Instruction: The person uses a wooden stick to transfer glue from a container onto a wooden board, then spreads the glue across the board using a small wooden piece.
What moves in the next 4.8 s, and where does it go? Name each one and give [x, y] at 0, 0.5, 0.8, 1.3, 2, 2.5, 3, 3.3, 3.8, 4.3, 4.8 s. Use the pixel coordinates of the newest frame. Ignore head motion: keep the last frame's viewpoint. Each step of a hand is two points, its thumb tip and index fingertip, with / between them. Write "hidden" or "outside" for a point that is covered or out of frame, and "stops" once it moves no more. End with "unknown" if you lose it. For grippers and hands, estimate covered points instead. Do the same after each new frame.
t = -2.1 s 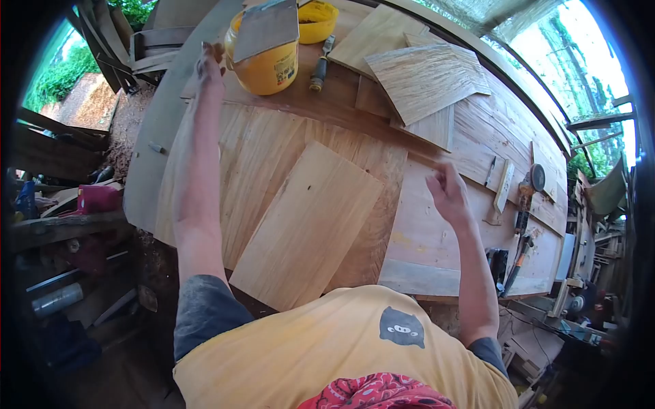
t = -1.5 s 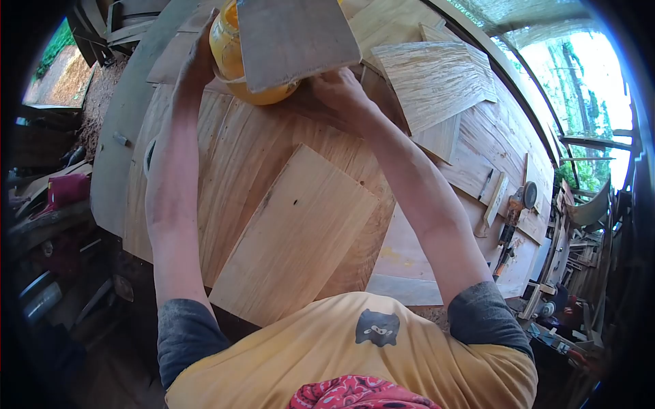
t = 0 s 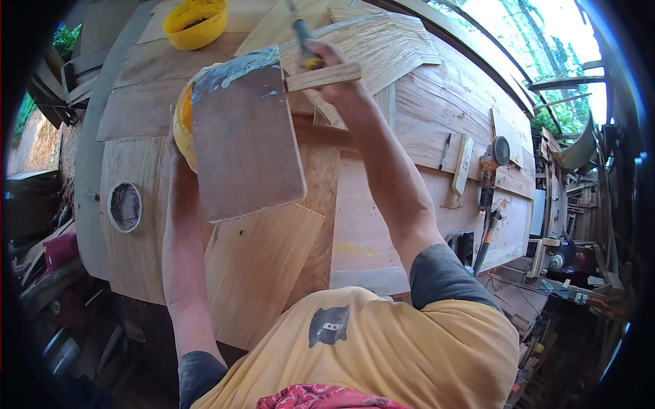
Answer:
yellow wood glue jar: [192, 123] [224, 131] [239, 151] [239, 151] [239, 151] [307, 187] [282, 178] stops
small brown wooden spreader: [246, 136] [281, 126] [291, 133] [291, 133] [291, 133] [375, 205] [446, 310] [457, 272] [283, 201] [306, 328] [179, 375]
long wooden glue stick: [322, 77] [344, 62] [354, 64] [354, 64] [354, 64] [434, 171] [427, 162] [407, 138] [381, 135] [347, 132] [306, 131]
chisel with black and yellow handle: [303, 34] [437, 111] stops
light rectangular wood panel with a dark knot: [258, 266] [258, 266] [258, 266] [243, 270] [209, 278] stops
left hand: [197, 105]/[212, 101] [202, 122]/[218, 117] [231, 194]/[219, 185] [301, 269]/[287, 250] [181, 140]/[200, 130] [270, 140]/[289, 155] [381, 273]/[411, 266] [377, 275]/[393, 257] [280, 286]/[286, 273] [233, 289]/[225, 262] [170, 324]/[161, 298]
right hand: [306, 43]/[308, 52] [432, 117]/[439, 125] [407, 162]/[403, 167] [397, 184]/[393, 185] [407, 107]/[424, 62] [430, 193]/[442, 177] [448, 202]/[467, 163] [384, 222]/[390, 191] [305, 252]/[323, 210] [368, 313]/[387, 324] [347, 148]/[345, 119]

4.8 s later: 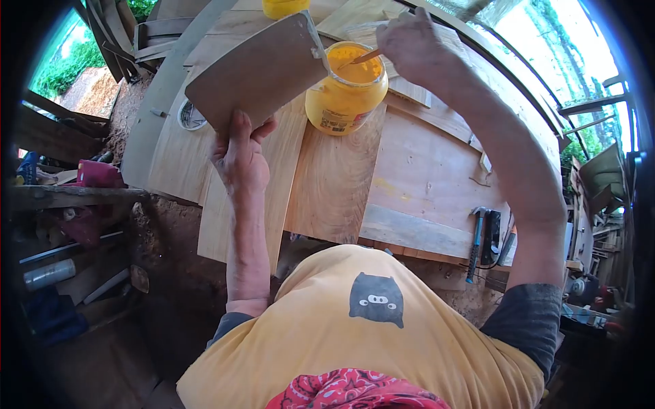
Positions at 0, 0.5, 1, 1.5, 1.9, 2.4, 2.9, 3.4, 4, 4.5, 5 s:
small brown wooden spreader: [258, 76] [251, 100] [238, 111] [240, 120] [320, 169] [395, 215] [414, 217] [379, 211] [336, 237] [292, 250] [303, 250]
long wooden glue stick: [367, 56] [376, 65] [402, 69] [454, 94] [429, 144] [435, 159] [439, 166] [449, 172] [384, 52] [380, 62] [404, 60]
left hand: [239, 113]/[242, 98] [236, 138]/[238, 123] [222, 148]/[225, 133] [215, 162]/[223, 144] [278, 212]/[280, 187] [352, 257]/[347, 231] [376, 250]/[367, 228] [348, 237]/[344, 222] [314, 258]/[316, 242] [281, 271]/[289, 259] [285, 271]/[289, 256]
right hand: [393, 49]/[392, 31] [386, 55]/[408, 52] [435, 68]/[457, 82] [491, 136]/[490, 153] [451, 163]/[453, 173] [453, 192]/[454, 186] [461, 199]/[463, 193] [484, 192]/[485, 197] [410, 50]/[414, 40] [395, 65]/[407, 60] [456, 86]/[461, 90]

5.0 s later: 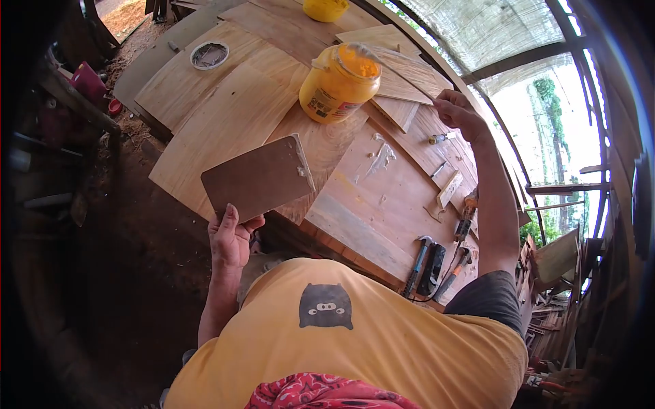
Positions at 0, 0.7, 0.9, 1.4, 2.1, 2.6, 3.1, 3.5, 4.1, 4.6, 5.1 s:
small brown wooden spreader: [258, 179] [298, 194] [312, 195] [315, 196] [351, 178] [330, 178] [328, 178] [329, 178] [413, 181] [389, 162] [387, 149]
long wooden glue stick: [399, 76] [363, 216] [365, 216] [376, 209] [381, 206] [378, 211] [440, 126] [387, 75] [414, 80] stops
left hand: [229, 206]/[238, 195] [276, 221]/[280, 211] [292, 221]/[294, 211] [297, 218]/[297, 209] [329, 197]/[339, 194] [309, 202]/[318, 196] [305, 202]/[313, 195] [307, 207]/[316, 203] [396, 230]/[408, 210] [306, 172]/[299, 154] [307, 171]/[300, 152]
right hand: [435, 101]/[439, 107] [397, 241]/[398, 236] [398, 242]/[401, 236] [399, 235]/[404, 236] [392, 236]/[397, 228] [401, 240]/[406, 236] [463, 174]/[467, 174] [415, 63]/[419, 46] [401, 201]/[404, 196] [392, 184]/[396, 173] [392, 173]/[393, 163]

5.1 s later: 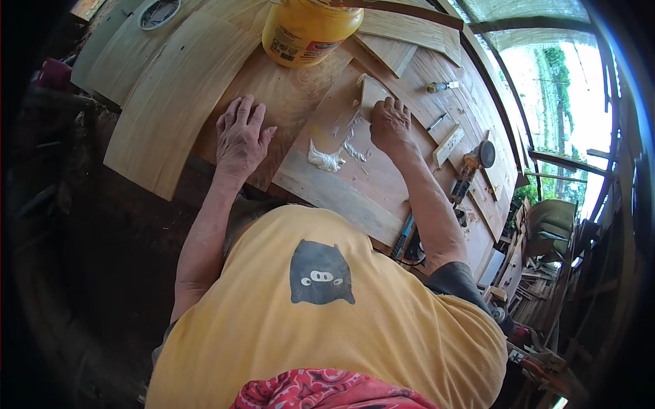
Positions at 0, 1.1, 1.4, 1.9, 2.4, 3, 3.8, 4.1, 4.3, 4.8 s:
small brown wooden spreader: [374, 97] [363, 85] [385, 105] [403, 118] [393, 110] [395, 113] [403, 98] [381, 77] [372, 67] [370, 64]
right hand: [379, 126]/[382, 114] [363, 108]/[371, 97] [387, 132]/[396, 122] [405, 141]/[411, 131] [402, 137]/[410, 126] [402, 126]/[408, 126] [408, 93]/[408, 98] [381, 62]/[379, 71] [371, 55]/[373, 66] [371, 52]/[367, 57]

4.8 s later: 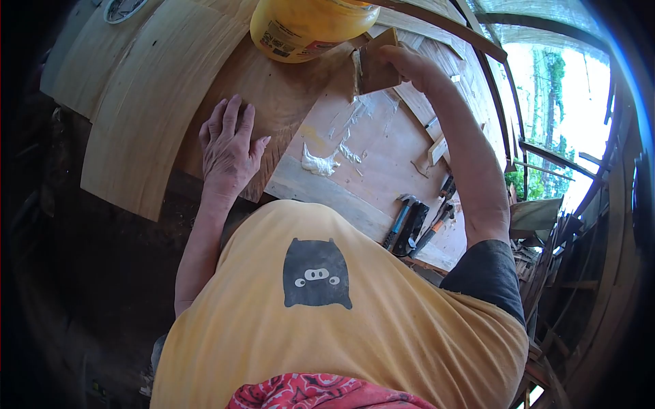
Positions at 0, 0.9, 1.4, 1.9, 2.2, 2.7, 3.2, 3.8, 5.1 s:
small brown wooden spreader: [377, 63] [369, 78] [363, 90] [361, 70] [373, 65] [384, 61] [405, 91] [384, 59] [424, 128]
right hand: [380, 52]/[373, 54] [377, 102]/[383, 90] [372, 120]/[376, 106] [372, 87]/[378, 76] [379, 71]/[384, 67] [394, 63]/[401, 52] [415, 97]/[423, 92] [392, 52]/[394, 46] [445, 122]/[446, 126]

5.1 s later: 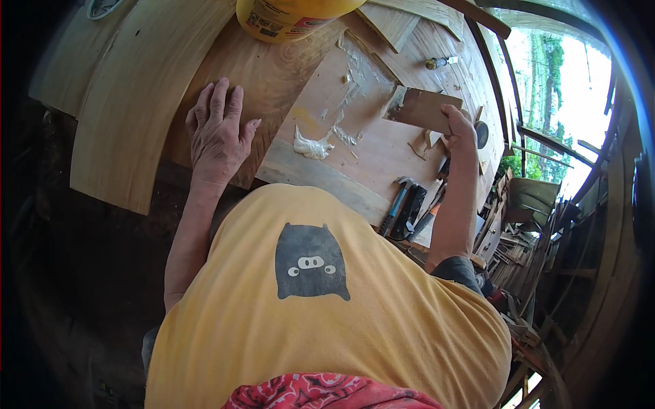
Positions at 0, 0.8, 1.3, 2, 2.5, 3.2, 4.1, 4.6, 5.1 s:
small brown wooden spreader: [422, 108] [399, 77] [370, 43] [347, 76] [373, 72] [391, 89] [372, 149] [377, 159] [390, 58]
right hand: [443, 103]/[445, 107] [412, 66]/[418, 66] [375, 39]/[372, 33] [357, 93]/[362, 79] [380, 83]/[383, 80] [387, 101]/[389, 91] [387, 159]/[392, 149] [391, 166]/[395, 158] [391, 53]/[387, 45]

